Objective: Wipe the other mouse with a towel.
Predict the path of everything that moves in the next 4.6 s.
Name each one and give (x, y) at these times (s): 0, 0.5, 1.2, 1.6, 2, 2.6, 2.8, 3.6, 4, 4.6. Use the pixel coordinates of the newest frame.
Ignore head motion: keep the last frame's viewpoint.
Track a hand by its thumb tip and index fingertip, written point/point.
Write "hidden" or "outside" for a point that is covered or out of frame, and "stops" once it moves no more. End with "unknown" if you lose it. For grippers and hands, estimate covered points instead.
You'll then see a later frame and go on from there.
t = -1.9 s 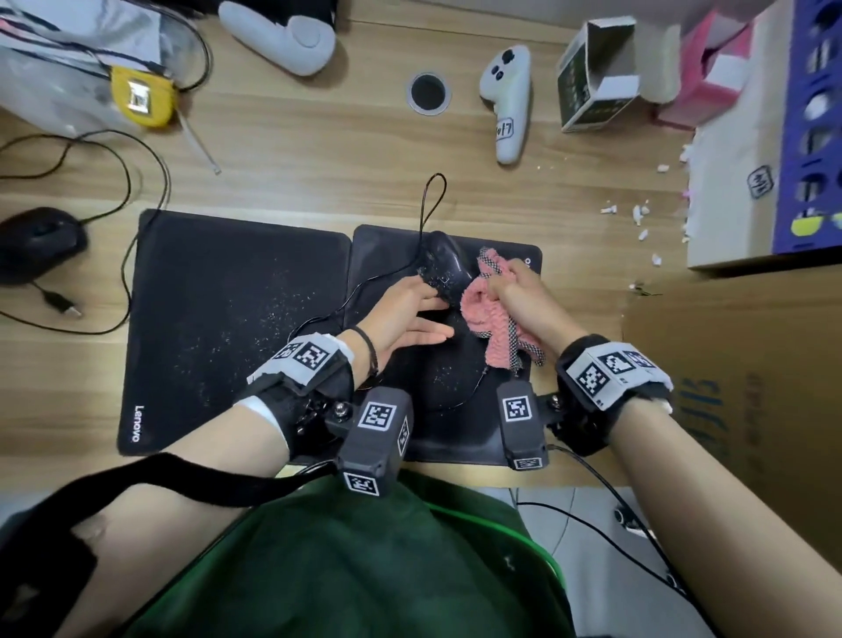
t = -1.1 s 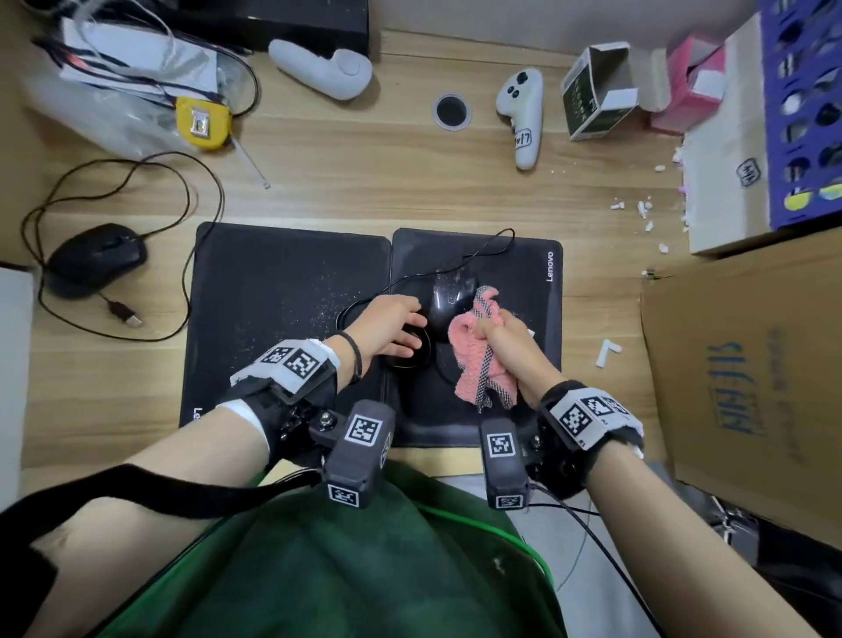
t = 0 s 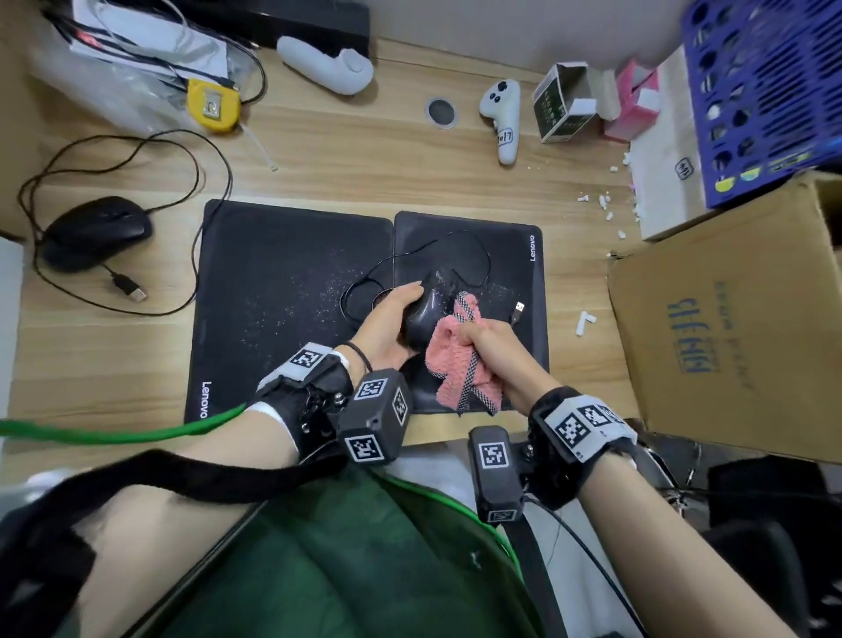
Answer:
black wired mouse: (430, 308) (412, 316) (401, 324) (406, 328) (433, 323) (503, 280) (469, 295) (433, 259) (377, 274) (367, 274)
pink towel: (460, 357) (468, 311) (391, 293) (390, 298) (441, 288) (540, 228) (502, 243) (510, 220) (396, 260) (367, 224)
left hand: (423, 291)/(435, 287) (403, 303)/(415, 308) (382, 305)/(408, 309) (385, 280)/(417, 298) (417, 262)/(460, 283) (536, 233)/(554, 251) (479, 244)/(510, 239) (441, 214)/(457, 228) (380, 227)/(410, 237) (342, 238)/(368, 250)
right hand: (456, 339)/(465, 337) (455, 304)/(470, 280) (400, 293)/(422, 271) (406, 309)/(403, 286) (448, 290)/(440, 278) (545, 228)/(537, 215) (502, 257)/(493, 232) (496, 204)/(508, 178) (389, 270)/(385, 224) (339, 219)/(345, 210)

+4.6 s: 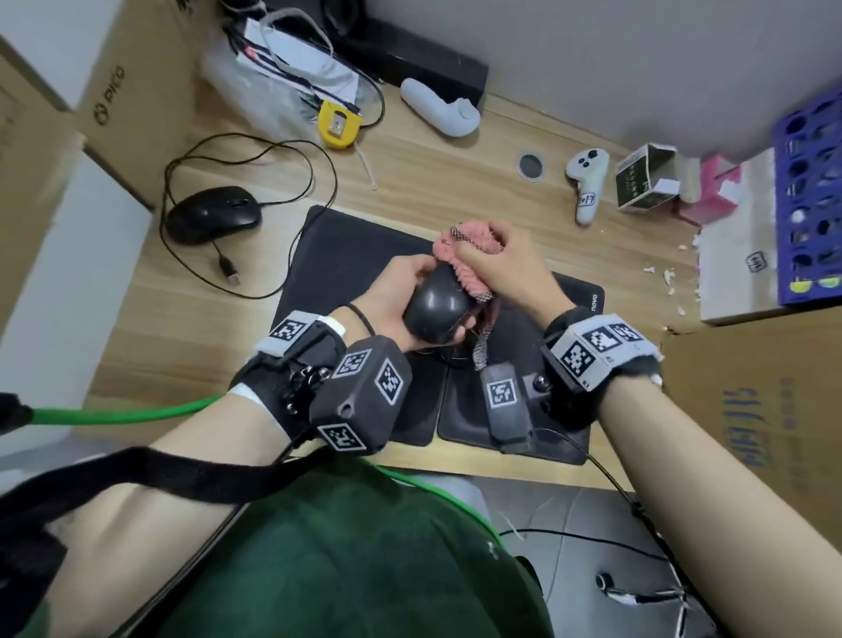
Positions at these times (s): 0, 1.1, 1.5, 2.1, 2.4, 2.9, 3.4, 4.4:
black wired mouse: (441, 300) (423, 332) (449, 340) (426, 353) (430, 362) (436, 377) (418, 355) (405, 336)
pink towel: (468, 258) (461, 312) (486, 307) (455, 352) (458, 336) (442, 325) (446, 336) (434, 324)
left hand: (443, 265)/(465, 281) (437, 299)/(454, 310) (468, 306)/(489, 316) (457, 311)/(476, 323) (457, 295)/(482, 307) (447, 305)/(466, 311) (444, 328)/(460, 320) (428, 293)/(455, 308)
right hand: (446, 249)/(450, 241) (448, 297)/(445, 281) (472, 296)/(471, 278) (440, 344)/(438, 321) (440, 322)/(441, 303) (418, 311)/(418, 299) (428, 326)/(429, 307) (424, 307)/(421, 293)

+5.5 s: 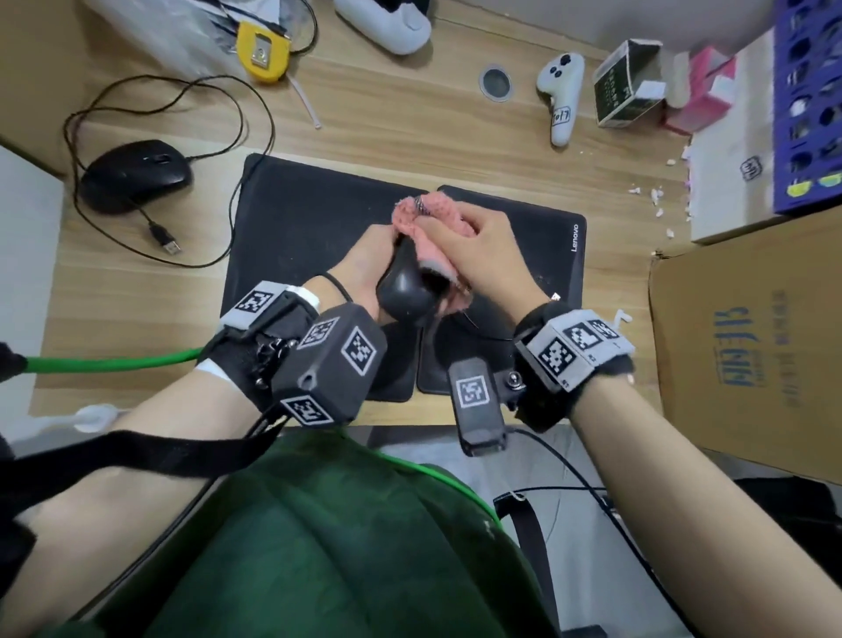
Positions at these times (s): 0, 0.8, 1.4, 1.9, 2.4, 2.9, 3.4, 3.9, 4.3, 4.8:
black wired mouse: (409, 280) (359, 304) (401, 318) (482, 307) (539, 297) (518, 292) (430, 294) (422, 286) (406, 256) (396, 292)
pink towel: (433, 233) (382, 277) (430, 300) (519, 287) (570, 271) (540, 255) (458, 269) (439, 242) (420, 314) (433, 254)
left hand: (417, 227)/(449, 241) (378, 244)/(405, 260) (429, 272)/(452, 274) (511, 252)/(533, 265) (558, 245)/(588, 267) (530, 235)/(561, 252) (459, 243)/(484, 261) (438, 234)/(469, 254) (404, 229)/(427, 234) (413, 229)/(447, 247)
right hand: (408, 221)/(408, 216) (362, 260)/(360, 249) (426, 291)/(421, 275) (512, 284)/(507, 260) (560, 259)/(556, 241) (532, 245)/(525, 231) (444, 254)/(441, 237) (424, 241)/(422, 225) (415, 327)/(409, 297) (414, 237)/(414, 226)

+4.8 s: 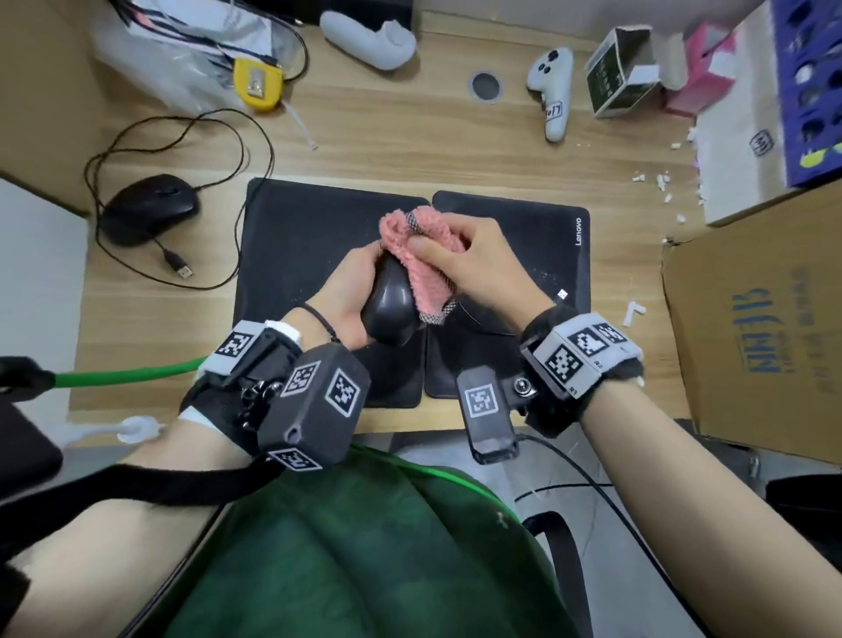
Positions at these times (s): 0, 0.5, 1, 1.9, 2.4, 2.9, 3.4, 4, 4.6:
black wired mouse: (391, 297) (367, 288) (393, 257) (437, 293) (420, 289) (385, 270) (370, 287) (362, 283) (385, 271)
pink towel: (424, 258) (384, 235) (406, 308) (477, 266) (463, 255) (400, 311) (405, 270) (445, 253) (422, 248)
left hand: (404, 235)/(438, 250) (362, 230)/(395, 248) (393, 238)/(415, 250) (456, 253)/(469, 260) (413, 238)/(452, 254) (385, 251)/(408, 267) (358, 239)/(391, 255) (349, 239)/(374, 253) (386, 215)/(419, 233)
right hand: (403, 242)/(403, 232) (361, 231)/(367, 214) (401, 319)/(398, 295) (471, 258)/(468, 242) (456, 259)/(460, 239) (407, 342)/(387, 306) (398, 283)/(396, 255) (430, 240)/(432, 233) (397, 234)/(399, 224)

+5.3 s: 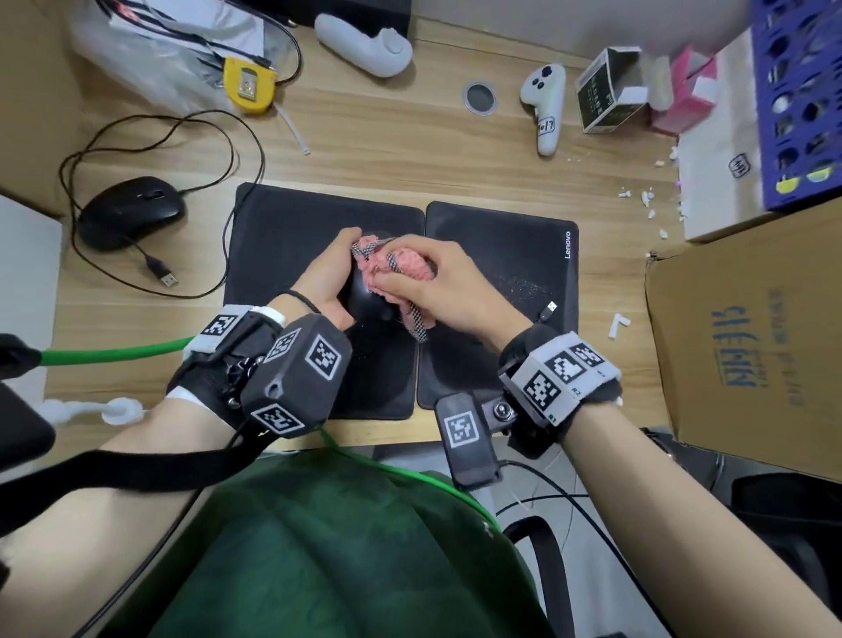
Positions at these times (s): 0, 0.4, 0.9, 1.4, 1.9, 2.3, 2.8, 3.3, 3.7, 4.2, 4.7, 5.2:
black wired mouse: (368, 292) (375, 265) (364, 295) (348, 261) (337, 239) (334, 252) (344, 220) (340, 266) (339, 289) (353, 278) (336, 285) (319, 293)
pink towel: (396, 274) (431, 242) (385, 268) (406, 220) (411, 233) (409, 249) (342, 271) (415, 240) (363, 261) (397, 236) (333, 299) (344, 273)
left hand: (371, 226)/(404, 253) (349, 224)/(392, 239) (377, 228)/(411, 244) (350, 216)/(371, 233) (341, 193)/(356, 209) (345, 205)/(358, 230) (337, 234)/(344, 229) (335, 225)/(364, 246) (344, 214)/(377, 246) (340, 226)/(384, 251) (315, 225)/(361, 255) (331, 238)/(355, 250)
right hand: (371, 276)/(374, 258) (407, 223)/(410, 212) (360, 263)/(361, 232) (393, 195)/(396, 181) (397, 201)/(404, 201) (391, 214)/(397, 207) (316, 260)/(316, 239) (400, 202)/(410, 206) (330, 235)/(338, 222) (386, 198)/(393, 191) (301, 297)/(298, 273) (313, 240)/(319, 228)

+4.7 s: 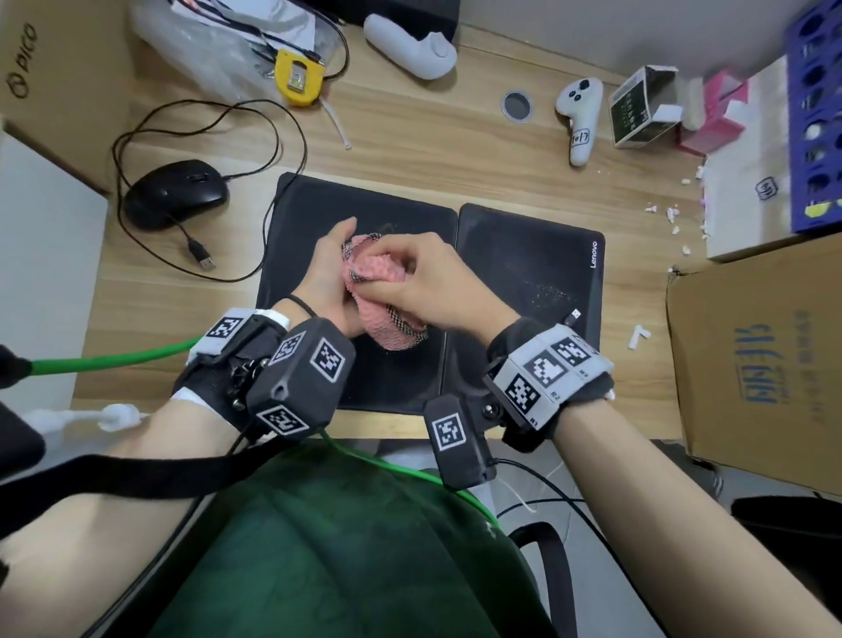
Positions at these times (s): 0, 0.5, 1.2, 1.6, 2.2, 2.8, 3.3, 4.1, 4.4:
black wired mouse: (380, 277) (363, 284) (390, 281) (382, 274) (359, 274) (363, 279) (360, 271) (368, 215) (370, 226)
pink towel: (380, 289) (392, 265) (441, 260) (437, 258) (430, 238) (400, 253) (424, 278) (403, 301) (401, 314)
left hand: (363, 217)/(407, 249) (378, 231)/(401, 243) (395, 243)/(419, 271) (384, 237)/(410, 267) (352, 236)/(386, 264) (383, 223)/(391, 263) (367, 211)/(388, 258) (383, 191)/(359, 218) (373, 174)/(397, 204)
right hand: (351, 285)/(348, 261) (366, 231)/(371, 219) (430, 216)/(439, 214) (434, 214)/(435, 219) (426, 197)/(430, 196) (403, 255)/(379, 235) (429, 271)/(412, 266) (408, 279)/(408, 286) (401, 293)/(407, 294)

